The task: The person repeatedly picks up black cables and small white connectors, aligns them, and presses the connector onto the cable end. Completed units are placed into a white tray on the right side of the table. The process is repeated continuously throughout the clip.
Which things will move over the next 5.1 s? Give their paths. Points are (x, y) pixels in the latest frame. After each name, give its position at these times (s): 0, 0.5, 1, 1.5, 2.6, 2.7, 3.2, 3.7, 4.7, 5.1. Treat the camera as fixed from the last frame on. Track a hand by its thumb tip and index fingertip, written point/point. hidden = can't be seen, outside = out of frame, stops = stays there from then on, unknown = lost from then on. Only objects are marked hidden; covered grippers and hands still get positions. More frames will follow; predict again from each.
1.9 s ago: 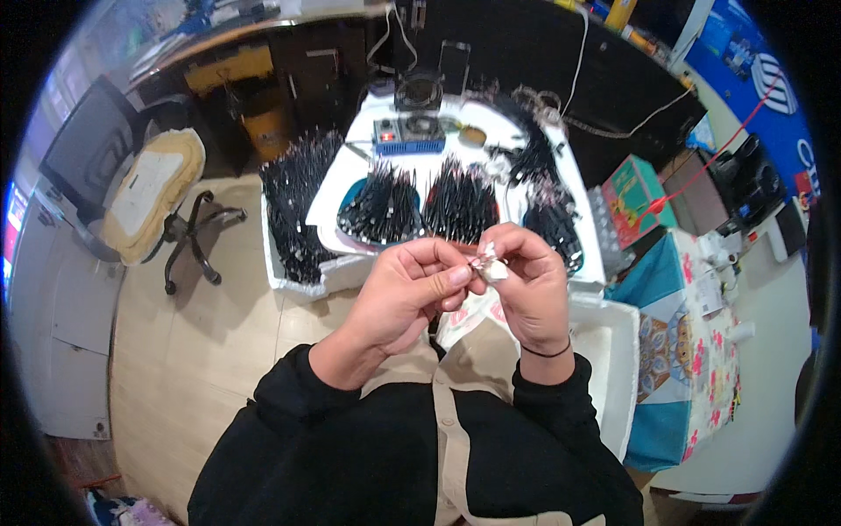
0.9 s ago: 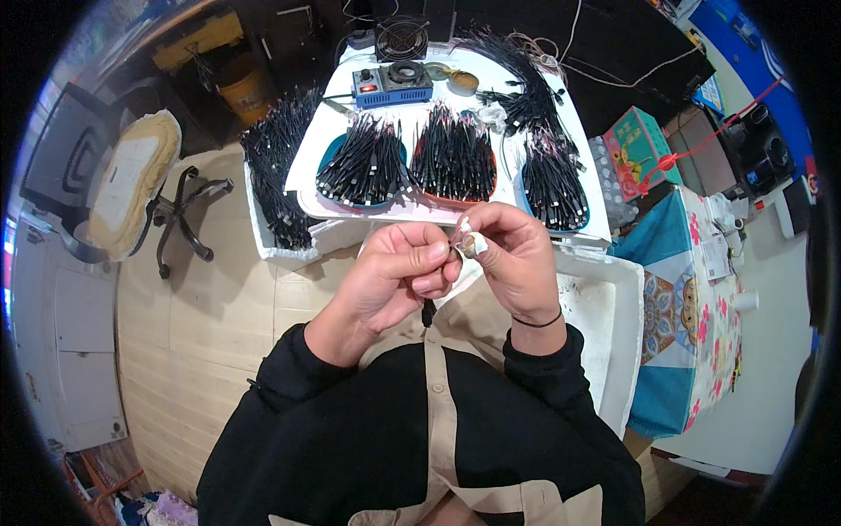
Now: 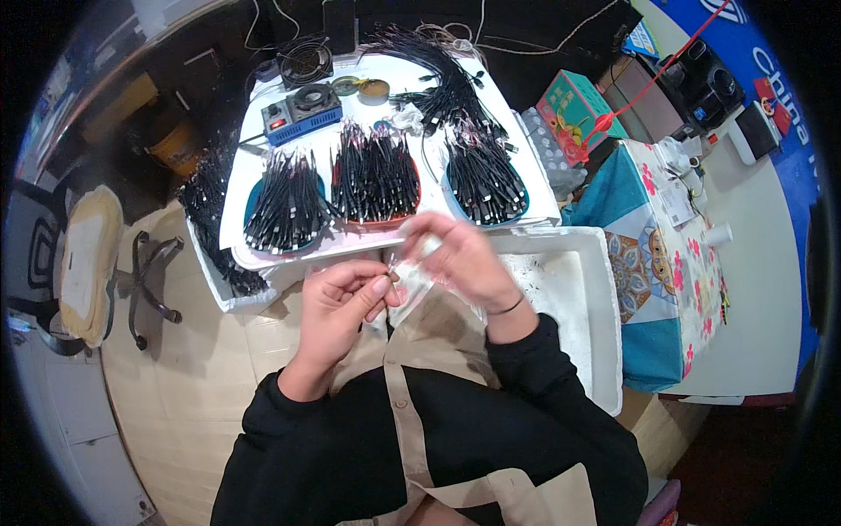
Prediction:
bunch of black cables: (389, 283) (388, 268) (383, 280) (393, 287) (381, 267) (379, 272) (372, 284) (365, 272) (361, 360) (384, 297)
short black cable: hidden (500, 175) (400, 282) hidden hidden hidden hidden hidden hidden hidden
long black USB cable: hidden hidden hidden hidden hidden hidden hidden (441, 123) (412, 285) (421, 284)
left hand: (382, 279)/(392, 270) (390, 254)/(400, 255) (380, 251)/(396, 241) (391, 284)/(401, 263) (380, 268)/(394, 266) (379, 271)/(394, 270) (373, 275)/(387, 275) (368, 263)/(381, 264) (370, 347)/(397, 339) (391, 278)/(421, 262)
right hand: (428, 243)/(417, 226) (508, 164)/(512, 159) (404, 291)/(409, 284) (413, 277)/(413, 262) (401, 245)/(381, 238) (398, 250)/(379, 245) (391, 266)/(377, 258) (435, 154)/(440, 150) (447, 302)/(440, 247) (460, 272)/(458, 254)

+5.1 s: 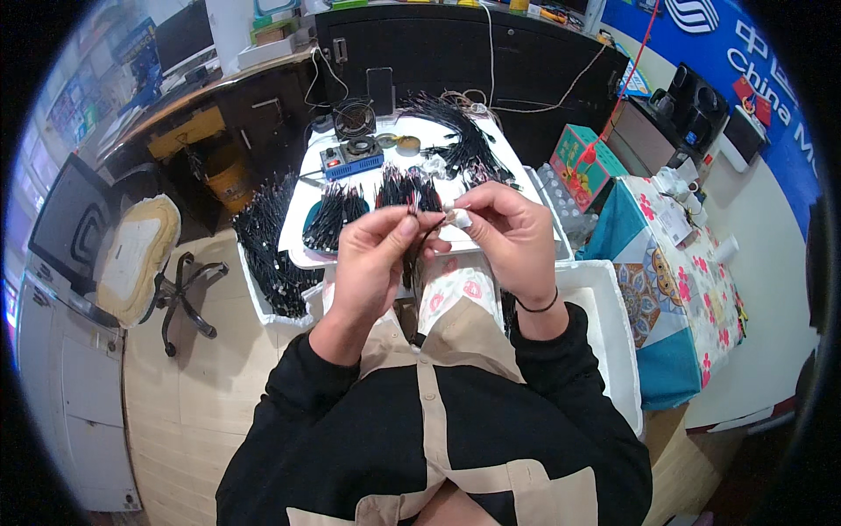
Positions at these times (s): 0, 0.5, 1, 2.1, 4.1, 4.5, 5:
bunch of black cables: (410, 237) (425, 251) (419, 257) (428, 274) (416, 282) (424, 280) (428, 293)
left hand: (415, 224)/(434, 217) (428, 249)/(441, 241) (418, 252)/(429, 251) (426, 270)/(438, 271) (421, 281)/(429, 283) (424, 280)/(432, 289) (429, 294)/(437, 300)
right hand: (457, 218)/(456, 208) (448, 237)/(446, 229) (443, 240)/(438, 232) (440, 259)/(429, 250) (484, 238)/(482, 230) (456, 276)/(447, 261) (464, 289)/(461, 271)

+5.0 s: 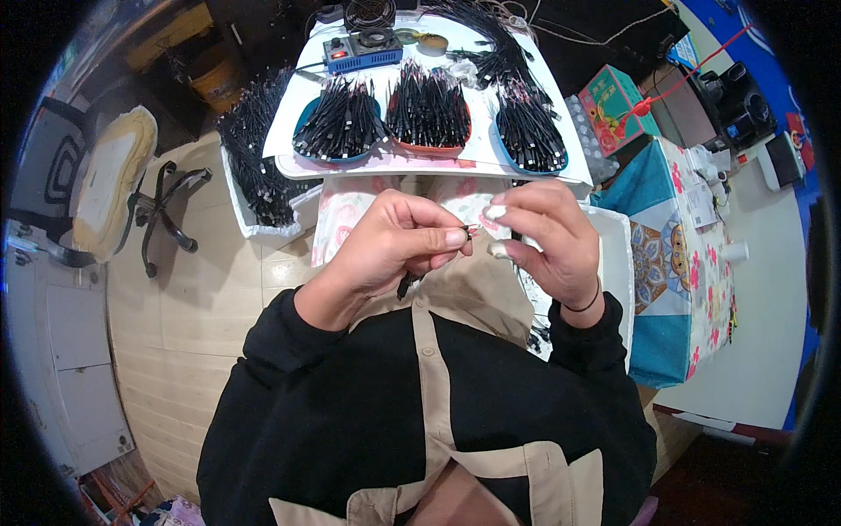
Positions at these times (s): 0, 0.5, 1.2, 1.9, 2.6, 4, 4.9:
bunch of black cables: (457, 234) (470, 221) (470, 229) (449, 248) (453, 257) (453, 250) (456, 242)
left hand: (459, 237)/(466, 244) (472, 232)/(476, 217) (456, 241)/(473, 218) (446, 245)/(456, 241) (446, 256)/(462, 250) (444, 254)/(455, 243) (452, 243)/(466, 236)
right hand: (504, 237)/(508, 216) (502, 216)/(495, 210) (495, 235)/(492, 227) (485, 249)/(479, 236) (499, 215)/(492, 208) (474, 255)/(473, 244) (482, 245)/(480, 230)

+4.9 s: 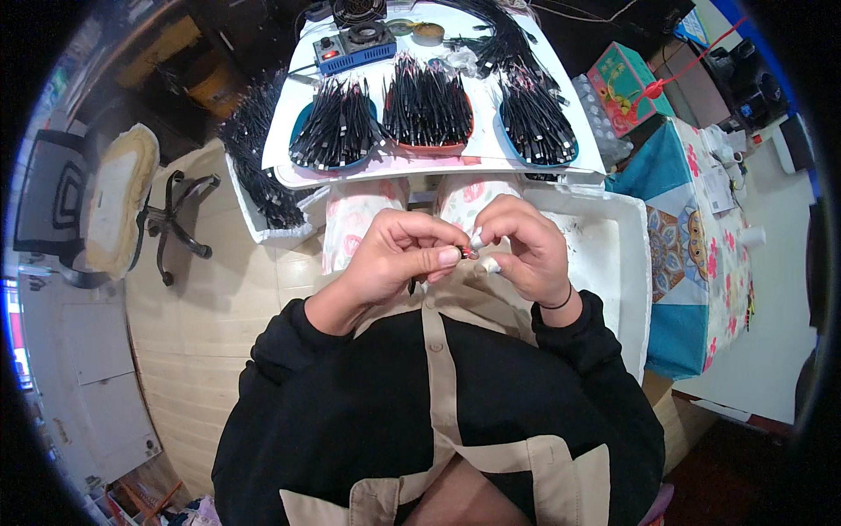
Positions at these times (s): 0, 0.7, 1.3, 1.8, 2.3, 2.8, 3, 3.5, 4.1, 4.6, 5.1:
bunch of black cables: (457, 254) (417, 18) (370, 53) (364, 61) (303, 95) (295, 109) (295, 112) (334, 85) (607, 273) (546, 263) (535, 245)
left hand: (454, 255)/(468, 246) (446, 7)/(442, 5) (413, 33)/(414, 29) (412, 32)/(415, 29) (360, 24)/(358, 20) (346, 40)/(345, 38) (346, 41)/(344, 38) (371, 10)/(368, 5) (596, 156)/(592, 122) (365, 168)/(368, 162) (340, 108)/(323, 110)
right hand: (484, 257)/(482, 240) (444, 229)/(439, 224) (432, 237)/(423, 234) (436, 235)/(426, 234) (441, 232)/(432, 229) (436, 233)/(429, 227) (437, 234)/(428, 227) (454, 225)/(444, 218) (656, 253)/(646, 225) (554, 255)/(553, 261) (534, 266)/(538, 271)

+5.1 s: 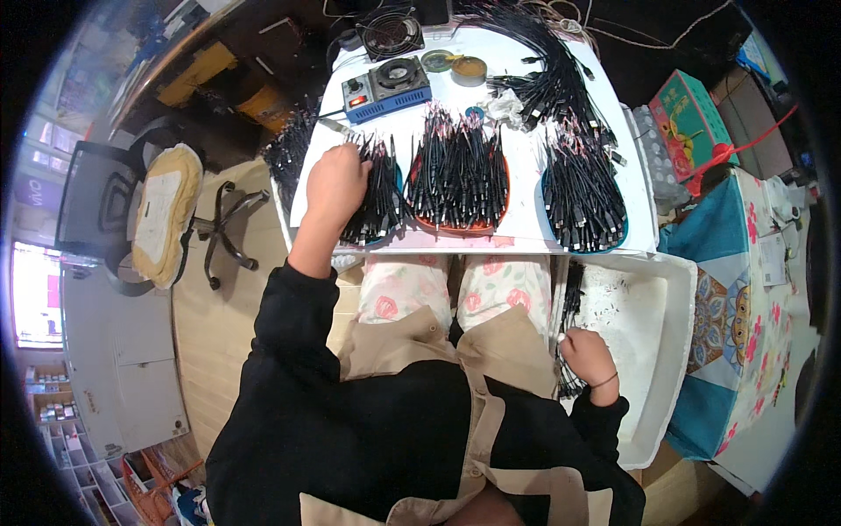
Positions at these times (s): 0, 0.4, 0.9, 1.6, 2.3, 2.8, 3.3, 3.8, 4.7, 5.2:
bunch of black cables: (360, 164) (352, 171) (346, 185) (407, 320) (438, 355) (446, 363) (458, 366) (458, 369) (456, 353) (457, 345)
short black cable: hidden hidden (465, 168) (429, 312) hidden hidden hidden hidden hidden hidden
left hand: (368, 164)/(351, 166) (362, 166)/(350, 169) (347, 173)/(354, 158) (401, 281)/(428, 274) (437, 355)/(465, 345) (438, 361)/(458, 356) (450, 371)/(470, 357) (452, 371)/(469, 360) (454, 358)/(459, 344) (451, 346)/(472, 338)
right hand: (565, 338)/(569, 342) (497, 193)/(507, 191) (462, 156)/(481, 165) (442, 346)/(447, 343) (466, 353)/(466, 334) (489, 355)/(485, 325) (495, 346)/(487, 332) (493, 352)/(481, 340) (481, 361)/(493, 349) (493, 352)/(500, 323)

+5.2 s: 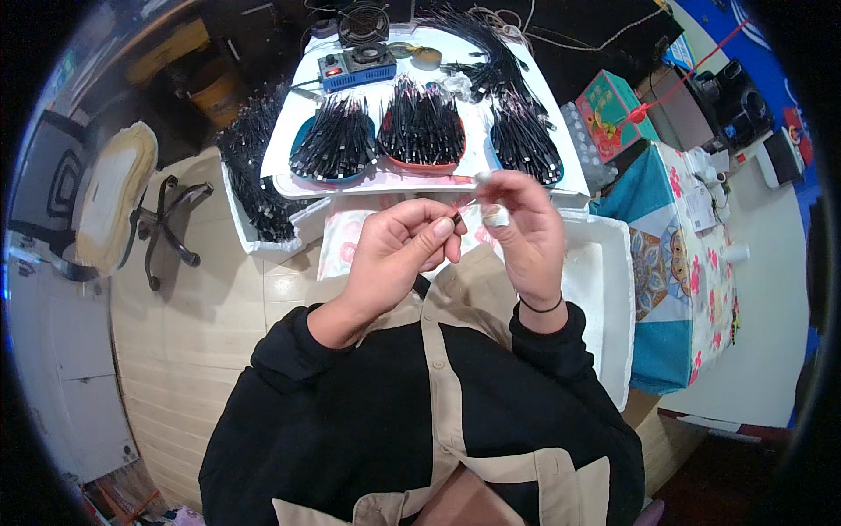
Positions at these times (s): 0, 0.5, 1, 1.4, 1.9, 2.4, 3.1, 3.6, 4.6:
bunch of black cables: (449, 226) (459, 225) (448, 201) (436, 205) (436, 214) (446, 213) (445, 223) (429, 218) (471, 205)
short black cable: hidden hidden (531, 145) (540, 127) (449, 210) hidden hidden hidden hidden
long black USB cable: hidden hidden hidden hidden hidden hidden hidden (528, 72) (582, 104)
left hand: (446, 224)/(461, 221) (459, 226)/(468, 220) (452, 195)/(461, 195) (443, 187)/(455, 186) (441, 186)/(452, 174) (447, 212)/(458, 198) (444, 224)/(451, 227) (432, 210)/(441, 214) (480, 165)/(493, 171)
right hand: (487, 213)/(488, 191) (486, 200)/(473, 183) (535, 137)/(539, 132) (535, 122)/(540, 118) (456, 213)/(465, 203) (471, 209)/(470, 197) (489, 175)/(477, 169) (534, 73)/(536, 72) (624, 106)/(613, 113)

